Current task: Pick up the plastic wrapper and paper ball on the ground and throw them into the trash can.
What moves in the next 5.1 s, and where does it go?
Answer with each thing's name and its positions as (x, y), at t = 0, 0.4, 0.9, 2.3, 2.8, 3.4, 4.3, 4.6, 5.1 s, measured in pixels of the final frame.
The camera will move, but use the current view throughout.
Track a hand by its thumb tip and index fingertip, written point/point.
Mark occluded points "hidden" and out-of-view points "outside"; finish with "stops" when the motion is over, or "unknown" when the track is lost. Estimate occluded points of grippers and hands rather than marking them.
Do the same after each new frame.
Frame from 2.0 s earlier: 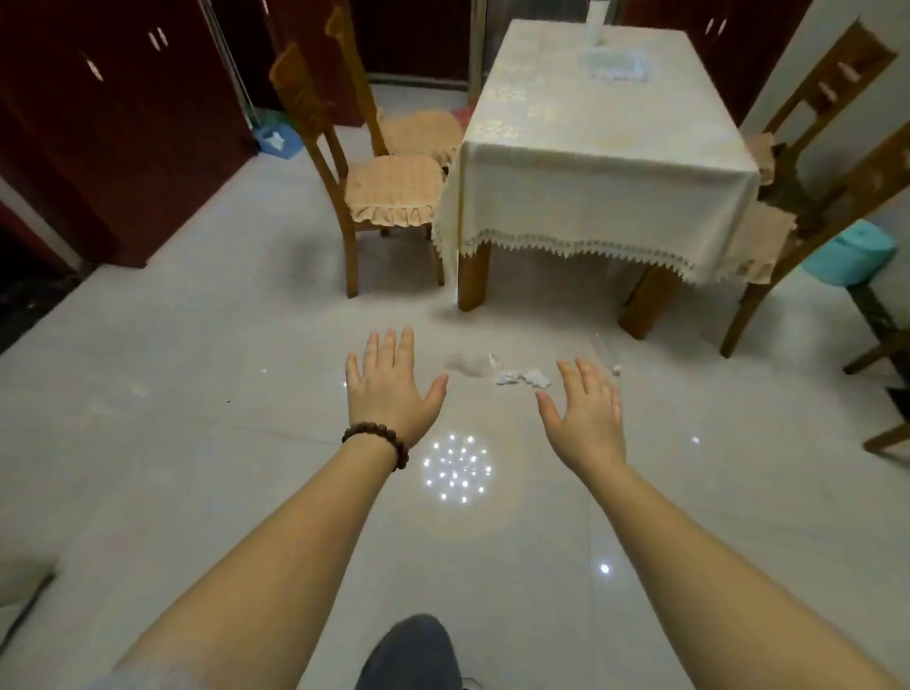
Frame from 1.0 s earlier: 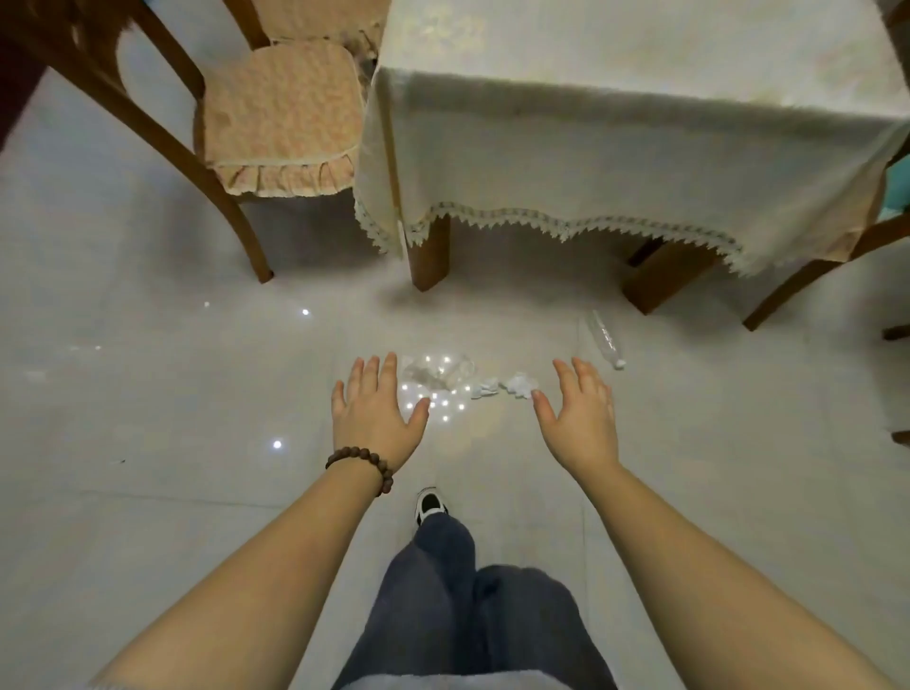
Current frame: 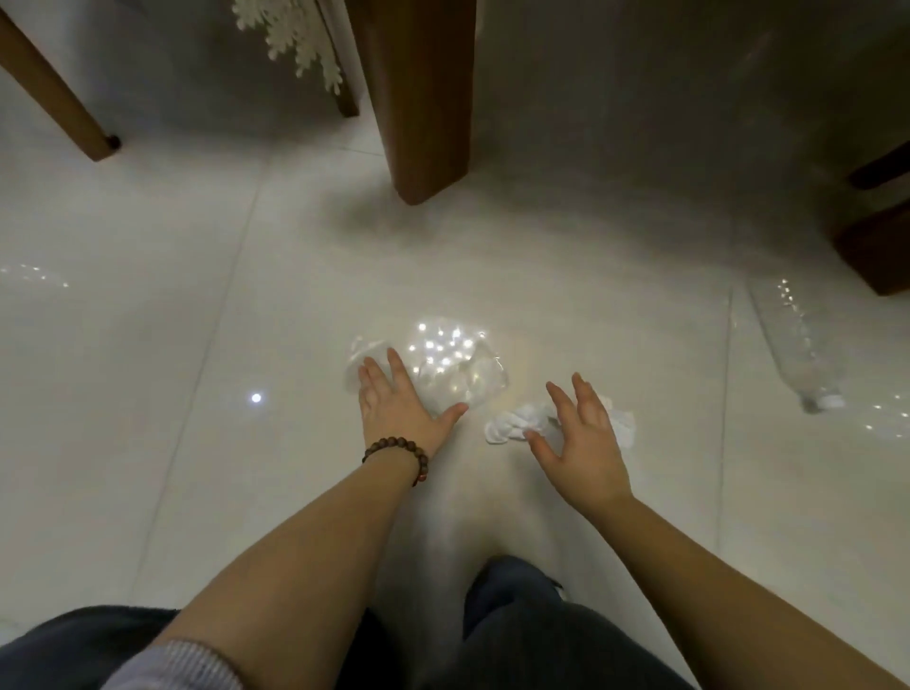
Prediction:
clear plastic wrapper: (434, 364) (440, 358) (445, 344) hidden hidden hidden hidden hidden outside
small white paper ball: (515, 425) (515, 425) (512, 383) hidden hidden hidden hidden hidden outside
left hand: (466, 399)/(386, 349) (459, 387)/(434, 348) (412, 348)/(418, 325) unknown
right hand: (526, 425)/(550, 380) (488, 434)/(518, 388) (514, 394)/(515, 369) unknown

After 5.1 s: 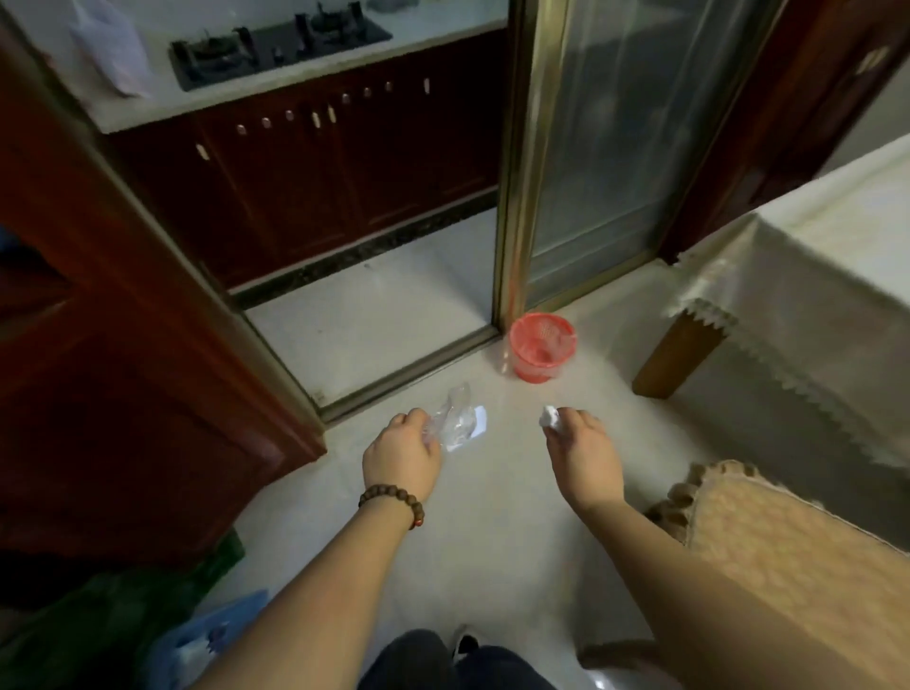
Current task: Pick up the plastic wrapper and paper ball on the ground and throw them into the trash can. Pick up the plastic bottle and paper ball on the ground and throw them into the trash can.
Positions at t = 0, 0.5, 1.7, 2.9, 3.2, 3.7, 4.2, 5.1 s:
clear plastic wrapper: (454, 418) (512, 277) (538, 314) hidden hidden hidden hidden hidden
small white paper ball: (550, 418) (590, 297) (554, 310) hidden hidden hidden hidden hidden
left hand: (422, 434)/(425, 424) (492, 284)/(495, 281) (524, 310)/(514, 302) (606, 205)/(599, 190) (650, 219)/(656, 200) (672, 361)/(713, 355) (549, 665)/outside outside
right hand: (551, 427)/(553, 419) (587, 298)/(591, 301) (551, 312)/(555, 310) (641, 236)/(660, 234) (672, 259)/(702, 261) (643, 416)/(675, 446) outside unknown

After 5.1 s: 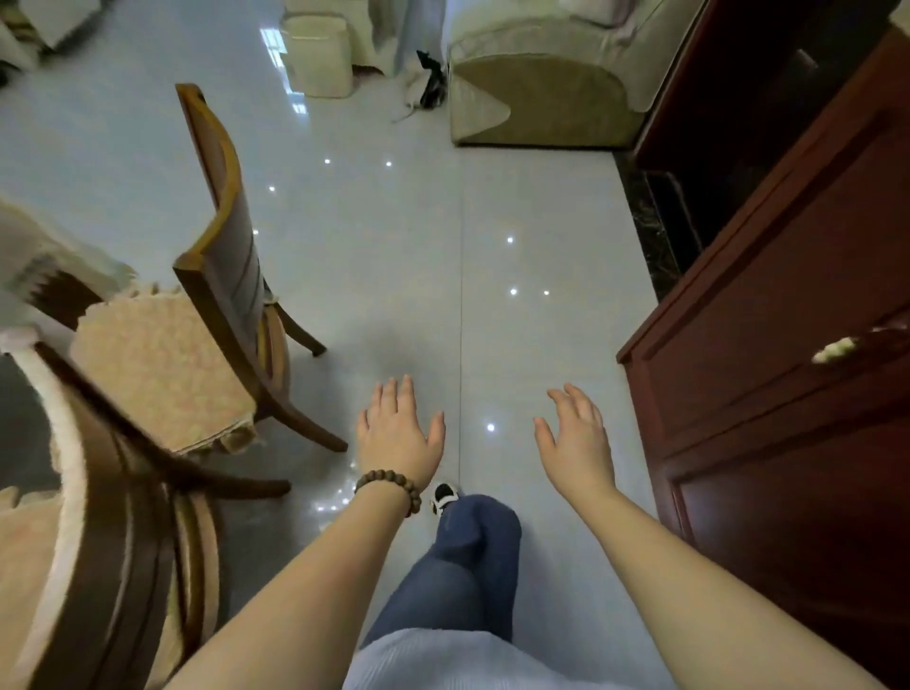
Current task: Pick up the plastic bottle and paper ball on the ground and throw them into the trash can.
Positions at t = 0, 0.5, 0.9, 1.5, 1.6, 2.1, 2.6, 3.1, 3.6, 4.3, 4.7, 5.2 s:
larger white paper ball: hidden (112, 274) (112, 274) (112, 274) (112, 274) (112, 274) (112, 274) (112, 274) (112, 274) (105, 276) (93, 278) (72, 242)
clear plastic bottle: hidden hidden hidden (10, 302) (10, 302) (10, 302) (10, 302) (10, 302) (10, 302) (10, 302) (14, 311) outside
left hand: (438, 406)/(403, 374) (401, 182)/(370, 170) (369, 97)/(339, 97) (236, 61)/(208, 70) (199, 51)/(171, 62) (73, 41)/(49, 56) outside outside outside (109, 268)/(106, 280) (94, 272)/(94, 280) (73, 237)/(72, 242)
right hand: (541, 417)/(551, 390) (491, 184)/(496, 173) (448, 87)/(447, 81) (293, 40)/(287, 38) (255, 29)/(250, 28) (99, 9)/(88, 10) outside outside outside (4, 281)/outside (24, 300)/outside (2, 264)/outside

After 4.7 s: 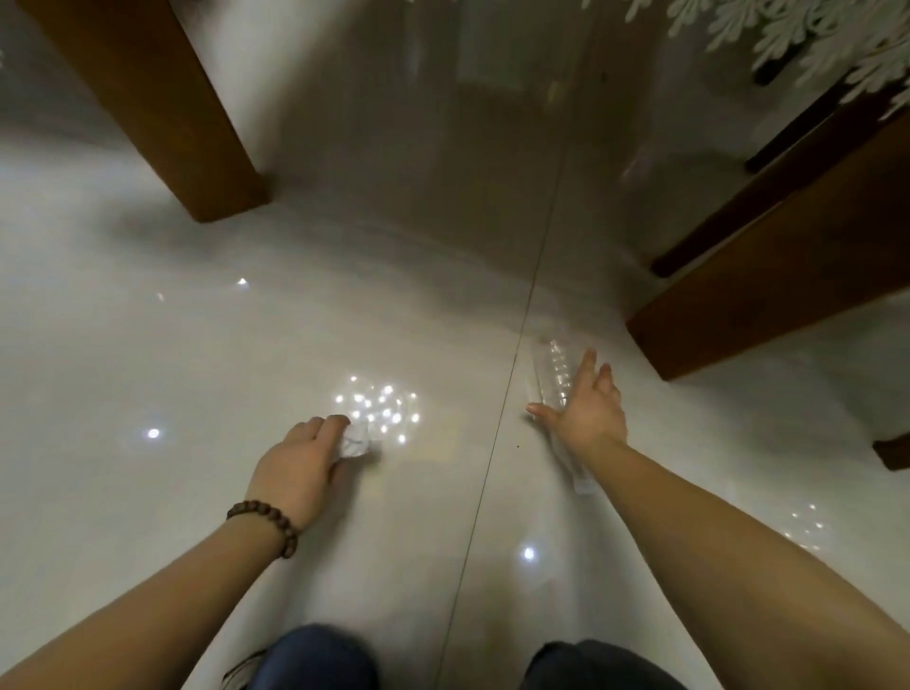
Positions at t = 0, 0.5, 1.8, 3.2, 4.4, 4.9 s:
larger white paper ball: (351, 438) (235, 414) hidden hidden outside outside
clear plastic bottle: (560, 398) (523, 350) hidden hidden outside outside
left hand: (344, 457)/(344, 426) (221, 438)/(217, 397) unknown
right hand: (528, 403)/(592, 349) (500, 374)/(555, 297) unknown

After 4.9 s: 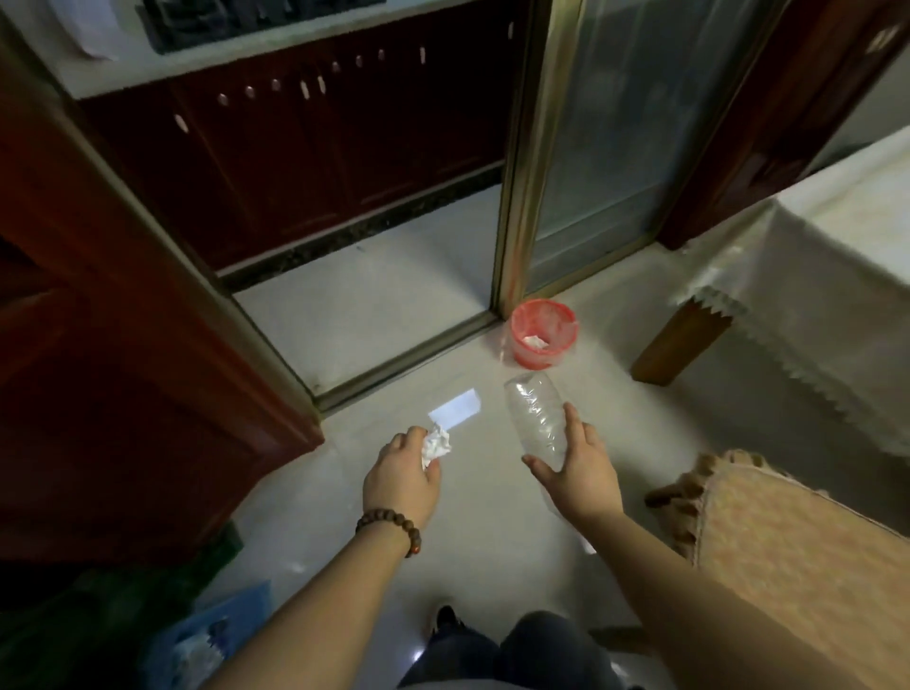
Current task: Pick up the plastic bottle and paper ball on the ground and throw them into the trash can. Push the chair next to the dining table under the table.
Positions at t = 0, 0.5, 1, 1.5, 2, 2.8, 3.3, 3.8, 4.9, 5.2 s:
larger white paper ball: (435, 445) (529, 284) (554, 274) (539, 291) (539, 291) hidden hidden hidden hidden hidden
clear plastic bottle: (543, 431) (610, 324) (600, 316) (562, 335) (546, 334) (540, 338) stops
wooden chair with orange cushion: (796, 569) (796, 569) (796, 569) (796, 569) (796, 569) (796, 569) (796, 569) (796, 569) (806, 657) (789, 648)
left hand: (431, 454)/(425, 434) (526, 286)/(523, 280) (553, 272)/(550, 270) (539, 294)/(531, 288) (528, 286)/(519, 280) (608, 194)/(596, 185) (639, 229)/(627, 214) (664, 399)/(655, 363) outside outside
right hand: (526, 454)/(571, 402) (596, 308)/(638, 288) (590, 285)/(620, 275) (554, 307)/(580, 301) (543, 301)/(564, 301) (658, 205)/(673, 213) (686, 257)/(707, 257) (740, 441)/(766, 438) outside outside

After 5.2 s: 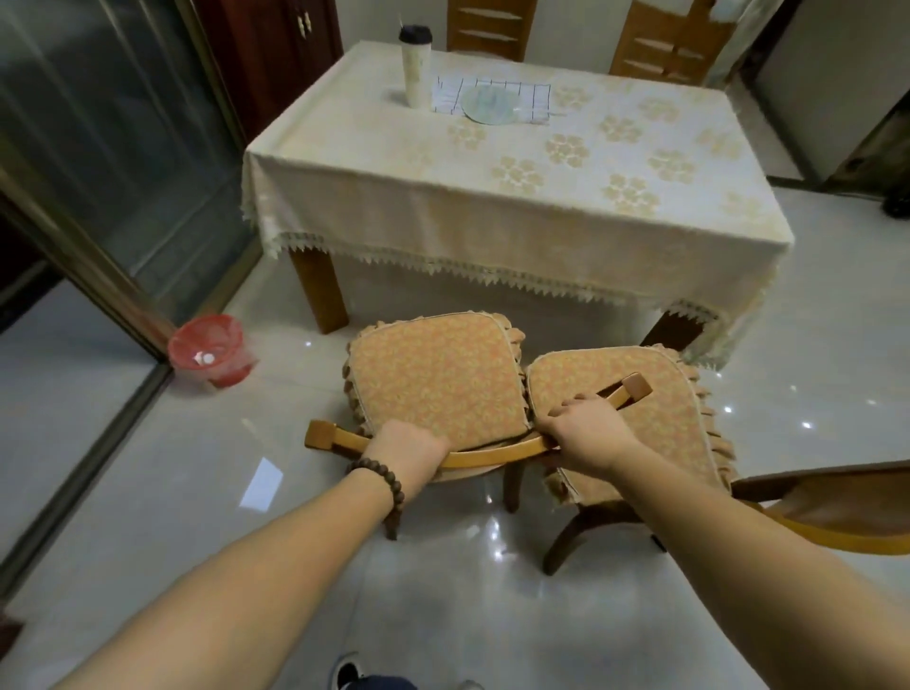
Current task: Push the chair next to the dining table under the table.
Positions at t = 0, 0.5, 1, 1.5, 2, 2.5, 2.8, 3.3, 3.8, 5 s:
wooden chair with orange cushion: (444, 415) (394, 414) (291, 384) (284, 342) (321, 302) (298, 256) (279, 229) (280, 226) (318, 219) (321, 186)
left hand: (431, 440)/(435, 441) (356, 445)/(357, 438) (228, 398)/(237, 387) (235, 364)/(242, 349) (279, 333)/(258, 321) (242, 268)/(226, 256) (216, 224)/(210, 213) (229, 229)/(224, 221) (283, 226)/(278, 216) (298, 182)/(284, 177)
right hand: (535, 451)/(538, 432) (461, 482)/(485, 461) (301, 446)/(329, 435) (324, 408)/(339, 386) (365, 355)/(392, 336) (312, 289)/(338, 280) (284, 241)/(298, 241) (295, 271)/(315, 257) (345, 243)/(369, 241) (342, 208)/(360, 194)

